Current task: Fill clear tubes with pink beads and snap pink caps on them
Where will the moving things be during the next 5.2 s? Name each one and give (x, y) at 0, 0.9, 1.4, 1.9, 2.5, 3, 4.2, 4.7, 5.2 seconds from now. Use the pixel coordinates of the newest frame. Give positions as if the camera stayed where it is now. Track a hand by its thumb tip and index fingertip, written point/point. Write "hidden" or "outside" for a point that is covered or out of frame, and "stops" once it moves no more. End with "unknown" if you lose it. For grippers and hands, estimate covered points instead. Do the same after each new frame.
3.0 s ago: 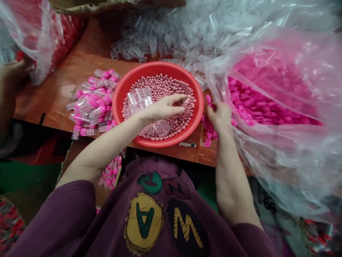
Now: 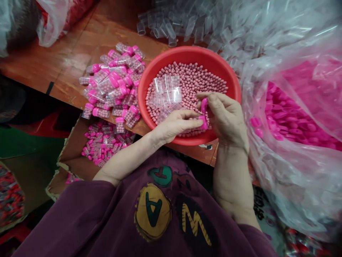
clear plastic tube: (194, 122) (194, 114) (192, 119) hidden hidden hidden hidden hidden hidden
pink flip cap: (204, 117) (199, 108) (197, 114) hidden hidden hidden hidden hidden hidden
clear plastic tube: hidden hidden hidden hidden (209, 120) (206, 112) (212, 109) (194, 120) (190, 116)
pink flip cap: hidden hidden hidden hidden hidden hidden (257, 104) (203, 113) (207, 106)
left hand: (213, 121)/(205, 119) (203, 116)/(206, 112) (207, 114)/(201, 124) unknown
right hand: (212, 96)/(201, 96) (188, 124)/(200, 101) (186, 121)/(192, 115) (201, 112)/(202, 112) (210, 107)/(208, 97) (232, 108)/(234, 91) (247, 102)/(248, 95) (203, 112)/(201, 109) (204, 109)/(202, 105)

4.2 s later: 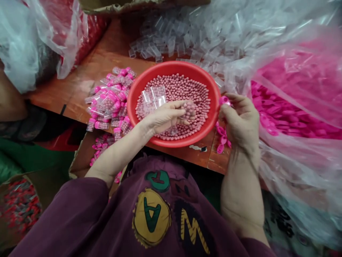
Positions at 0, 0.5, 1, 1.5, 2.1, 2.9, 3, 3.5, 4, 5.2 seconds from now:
clear plastic tube: (189, 111) (182, 121) (180, 118) (179, 117) (179, 119) (180, 120) (176, 117) (87, 100) stops
pink flip cap: (224, 101) (188, 113) (192, 107) (184, 111) (189, 114) (184, 115) (179, 112) (83, 96) (85, 104) (85, 104)
clear plastic tube: hidden hidden hidden hidden hidden hidden hidden (177, 123) (189, 114) (185, 104)
left hand: (189, 110)/(196, 104) (177, 118)/(182, 116) (174, 116)/(180, 112) (178, 111)/(180, 112) (184, 116)/(180, 112) (186, 110)/(185, 114) (179, 104)/(180, 108) (135, 104)/(138, 99) (181, 115)/(186, 116) (188, 108)/(188, 109)
right hand: (221, 101)/(224, 95) (180, 114)/(179, 112) (182, 111)/(182, 109) (181, 113)/(175, 113) (182, 120)/(185, 105) (167, 126)/(175, 111) (166, 126)/(174, 105) (173, 129)/(176, 126) (183, 116)/(191, 98) (213, 105)/(217, 104)

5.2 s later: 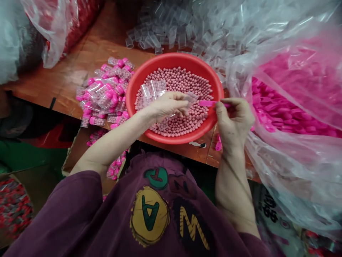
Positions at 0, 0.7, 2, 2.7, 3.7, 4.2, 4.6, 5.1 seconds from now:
clear plastic tube: (189, 100) (193, 103) (183, 117) (177, 119) (174, 113) (172, 112) (168, 111) (170, 113)
pink flip cap: (211, 104) (214, 138) hidden (188, 115) (188, 102) (177, 109) (172, 107) (178, 111)
left hand: (191, 103)/(191, 104) (188, 106)/(192, 109) (187, 113)/(193, 111) (181, 111)/(184, 113) (180, 110)/(181, 109) (180, 109)/(183, 108) (178, 109)/(179, 103) (182, 112)/(182, 107)
right hand: (217, 101)/(221, 100) (209, 134)/(210, 137) unknown

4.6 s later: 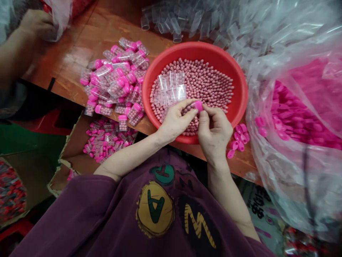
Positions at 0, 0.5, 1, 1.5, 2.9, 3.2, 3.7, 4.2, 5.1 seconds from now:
clear plastic tube: (190, 109) (193, 112) (193, 110) (198, 109) (201, 111) (198, 115) (92, 80) (86, 92) (86, 92)
pink flip cap: (198, 106) (203, 111) (200, 107) (208, 106) (209, 107) (206, 111) (94, 78) (86, 99) (86, 99)
clear plastic tube: hidden hidden hidden hidden hidden hidden hidden (206, 107) (213, 109)
left hand: (201, 108)/(201, 101) (205, 112)/(204, 106) (211, 110)/(204, 104) (213, 110)/(209, 103) (208, 110)/(206, 110) (204, 112)/(204, 113) (110, 72)/(104, 62) (213, 114)/(207, 104) (205, 118)/(212, 117)
right hand: (203, 112)/(198, 107) (197, 120)/(203, 102) (187, 120)/(199, 99) (197, 116)/(208, 95) (196, 119)/(213, 98) (200, 116)/(206, 101) (200, 114)/(196, 105) (206, 114)/(203, 103) (245, 134)/(239, 132)

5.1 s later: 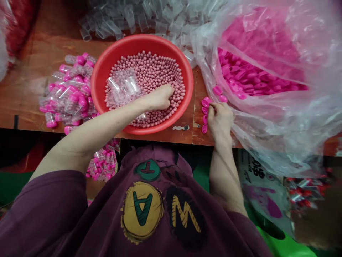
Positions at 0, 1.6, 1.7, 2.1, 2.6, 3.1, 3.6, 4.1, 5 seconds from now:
clear plastic tube: (171, 93) (161, 104) (159, 103) (161, 104) (158, 109) (155, 104) (159, 100) (154, 102) (157, 111)
pink flip cap: hidden (200, 104) (207, 93) (163, 89) (156, 96) (152, 91) (160, 89) (155, 91) (162, 103)
left hand: (168, 103)/(173, 100) (162, 103)/(162, 100) (161, 104)/(160, 100) (162, 103)/(166, 99) (157, 95)/(160, 108) (160, 96)/(161, 98) (161, 96)/(162, 96) (161, 97)/(161, 98) (170, 106)/(165, 109)
right hand: (210, 105)/(207, 105) (183, 111)/(182, 100) (178, 105)/(177, 91) (169, 98)/(163, 86) (163, 102)/(157, 99) (156, 97)/(156, 94) (162, 95)/(161, 91) (159, 97)/(156, 96) unknown

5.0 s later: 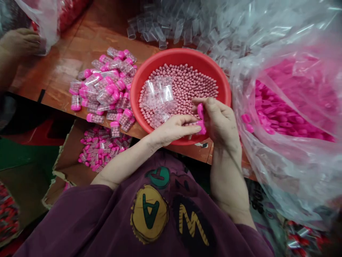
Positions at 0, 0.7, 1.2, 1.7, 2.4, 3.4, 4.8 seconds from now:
clear plastic tube: (193, 128) (190, 116) (189, 116) hidden hidden hidden hidden
pink flip cap: (201, 121) (198, 112) (194, 111) hidden hidden hidden hidden
clear plastic tube: hidden hidden hidden hidden (199, 114) (200, 119) (193, 124)
pink flip cap: hidden hidden hidden hidden hidden (226, 106) (198, 111)
left hand: (212, 128)/(202, 127) (202, 117)/(198, 111) (195, 115)/(201, 115) unknown

